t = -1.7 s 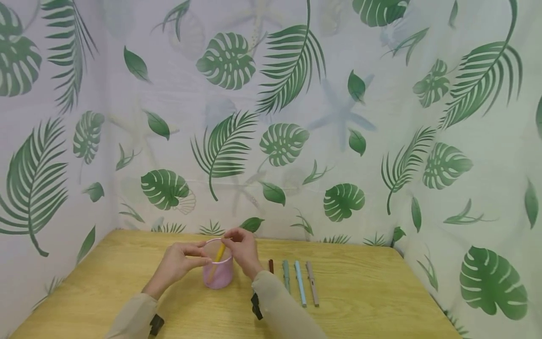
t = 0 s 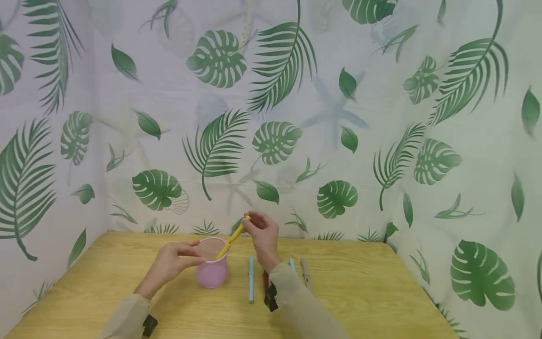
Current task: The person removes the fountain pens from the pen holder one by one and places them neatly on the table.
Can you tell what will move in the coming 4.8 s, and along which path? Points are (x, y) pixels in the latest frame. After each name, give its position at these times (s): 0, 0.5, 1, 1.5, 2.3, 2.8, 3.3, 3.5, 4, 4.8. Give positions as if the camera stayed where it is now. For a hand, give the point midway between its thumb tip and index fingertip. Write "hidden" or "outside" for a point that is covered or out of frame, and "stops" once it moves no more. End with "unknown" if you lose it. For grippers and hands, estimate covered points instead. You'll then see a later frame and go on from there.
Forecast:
yellow fountain pen: (232, 239) (243, 234) (253, 238) (256, 243) (270, 248) (279, 250) (286, 255) (290, 258) (298, 264) (306, 271)
right hand: (256, 213) (266, 208) (273, 212) (276, 214) (286, 217) (291, 219) (295, 222) (296, 224) (302, 230) (309, 237)

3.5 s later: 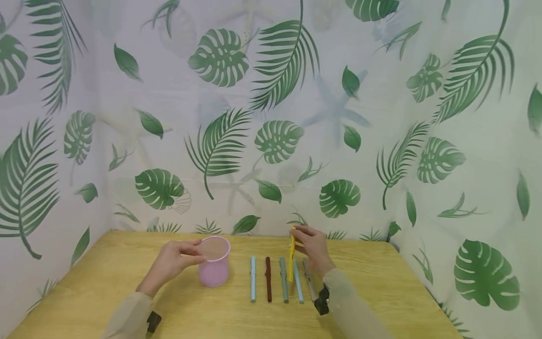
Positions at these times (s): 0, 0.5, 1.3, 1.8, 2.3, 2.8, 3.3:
yellow fountain pen: (292, 257) (300, 263) (308, 270) (316, 276) (321, 280) stops
right hand: (299, 224) (304, 229) (311, 236) (317, 244) (321, 249) stops

